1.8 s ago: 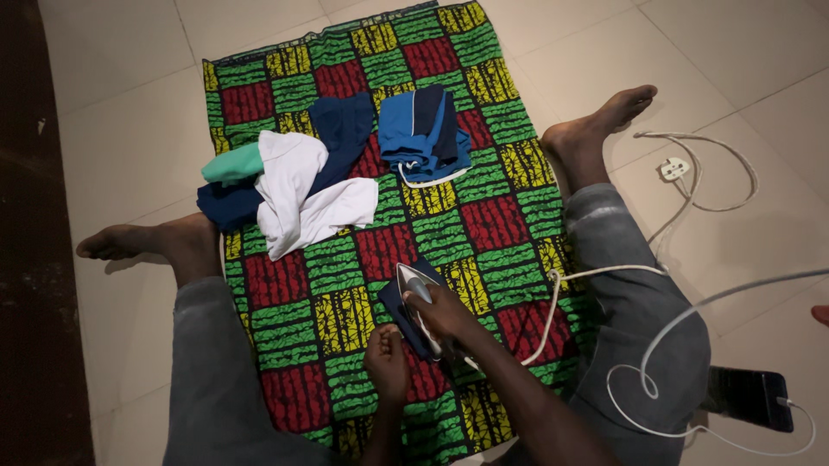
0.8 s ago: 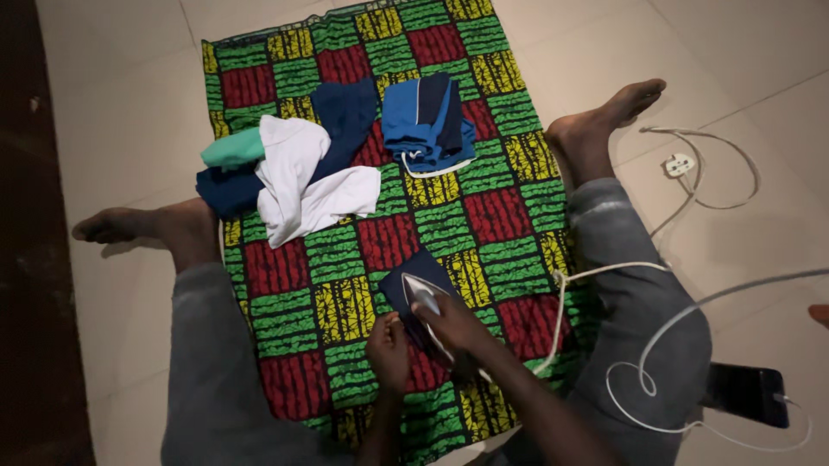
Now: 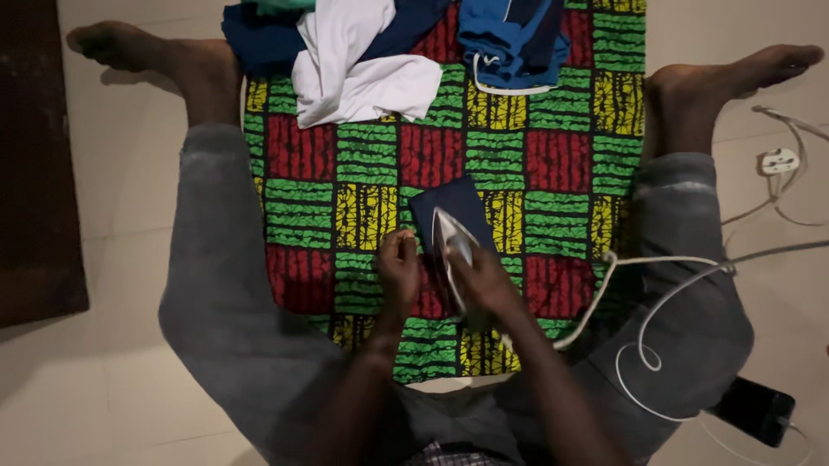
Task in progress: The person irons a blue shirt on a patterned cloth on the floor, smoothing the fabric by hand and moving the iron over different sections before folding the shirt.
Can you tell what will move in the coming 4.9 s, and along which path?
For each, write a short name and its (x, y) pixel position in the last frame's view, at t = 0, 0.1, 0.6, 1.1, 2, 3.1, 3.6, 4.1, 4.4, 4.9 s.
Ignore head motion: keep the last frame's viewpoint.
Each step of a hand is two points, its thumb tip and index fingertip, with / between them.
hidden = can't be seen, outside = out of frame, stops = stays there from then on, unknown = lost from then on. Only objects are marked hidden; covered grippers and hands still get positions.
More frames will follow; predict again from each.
steam iron: (459, 256) (452, 232) (478, 258) (523, 263) (606, 264) (491, 265) (502, 205) (607, 249) (537, 277) (534, 273)
small folded navy garment: (448, 214) (448, 214) (448, 214) (472, 230) (538, 228) (450, 238) (461, 241) (492, 276) (483, 274) (476, 270)
left hand: (410, 237)/(410, 233) (412, 237)/(408, 232) (420, 223)/(407, 198) (474, 189)/(464, 174) (544, 229)/(533, 181) (423, 240)/(421, 233) (444, 235)/(434, 230) (511, 348)/(509, 315) (475, 280)/(459, 263) (452, 257)/(443, 246)
right hand: (451, 249)/(450, 255) (444, 224)/(445, 234) (480, 249)/(474, 266) (531, 261)/(522, 279) (627, 261)/(611, 266) (482, 265)/(486, 260) (516, 197)/(505, 201) (618, 248)/(599, 259) (543, 278)/(536, 280) (530, 281)/(526, 287)

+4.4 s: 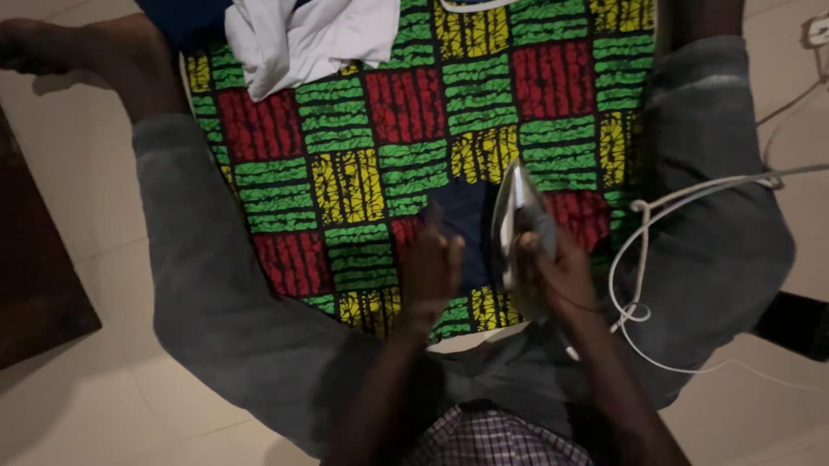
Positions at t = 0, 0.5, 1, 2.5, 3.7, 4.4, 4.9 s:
steam iron: (523, 233) (524, 223) (492, 256) (482, 262) (507, 225) (494, 213) (454, 227)
small folded navy garment: (466, 233) (461, 227) (457, 223) (449, 222) (455, 240) (416, 199) (412, 197)
left hand: (459, 241)/(440, 224) (432, 217)/(421, 206) (429, 216)/(417, 210) (419, 217)/(415, 198) (441, 237)/(436, 215) (393, 174)/(389, 163) (389, 162)/(378, 160)
right hand: (530, 234)/(523, 236) (519, 234)/(517, 239) (483, 263)/(488, 240) (470, 268)/(477, 264) (507, 237)/(505, 240) (510, 221)/(489, 236) (462, 213)/(456, 234)

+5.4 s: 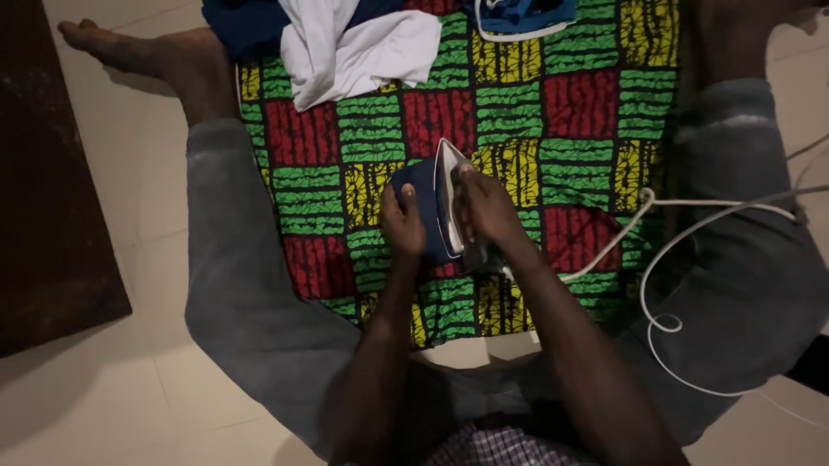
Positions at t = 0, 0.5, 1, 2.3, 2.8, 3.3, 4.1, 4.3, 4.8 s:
steam iron: (460, 202) (463, 232) (505, 236) (450, 216) (485, 261) (459, 212) (583, 177) (607, 146) (646, 129)
small folded navy garment: (426, 210) (432, 206) (440, 225) (462, 191) (462, 191) (462, 191) (477, 228) (501, 207) (503, 128)
left hand: (409, 184)/(404, 188) (414, 196)/(397, 181) (459, 262)/(438, 238) (463, 95)/(447, 114) (372, 139)/(381, 150) (418, 220)/(404, 204) (441, 231)/(429, 213) (452, 223)/(440, 198) (424, 155)/(403, 134)
right hand: (467, 168)/(457, 200) (467, 216)/(460, 236) (520, 217)/(506, 233) (436, 212)/(449, 231) (482, 258)/(482, 266) (454, 197)/(457, 208) (603, 171)/(580, 197) (625, 143)/(608, 172) (643, 139)/(640, 143)

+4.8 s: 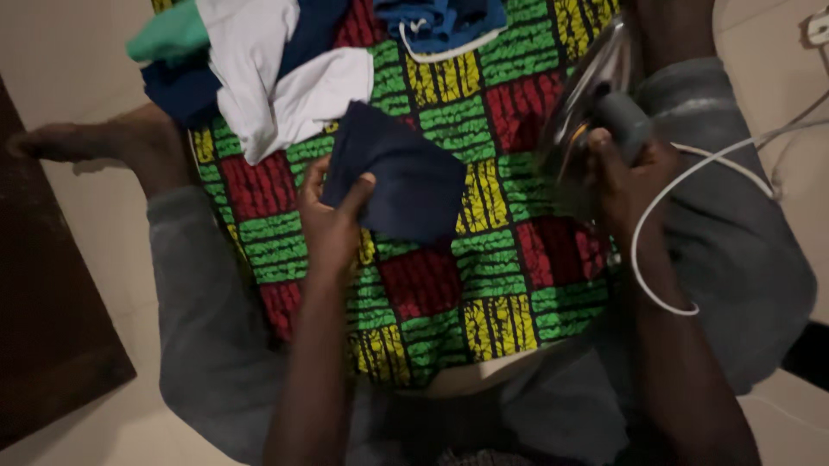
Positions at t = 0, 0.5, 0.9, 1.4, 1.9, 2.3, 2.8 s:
steam iron: (596, 123) (564, 150) (462, 214) (439, 239) (507, 151) (588, 116) (600, 74)
small folded navy garment: (396, 175) (367, 208) (376, 259) (376, 259) (376, 259) (443, 231) (447, 175)
left hand: (368, 184)/(346, 165) (417, 245)/(400, 212) (439, 293)/(436, 270) (437, 301)/(428, 278) (402, 262)/(370, 244) (430, 206)/(409, 174) (418, 217)/(419, 192)
right hand: (593, 135)/(594, 137) (568, 177)/(576, 167) (470, 215)/(476, 224) (425, 224)/(451, 234) (520, 135)/(512, 150) (613, 101)/(599, 133) (634, 65)/(618, 104)

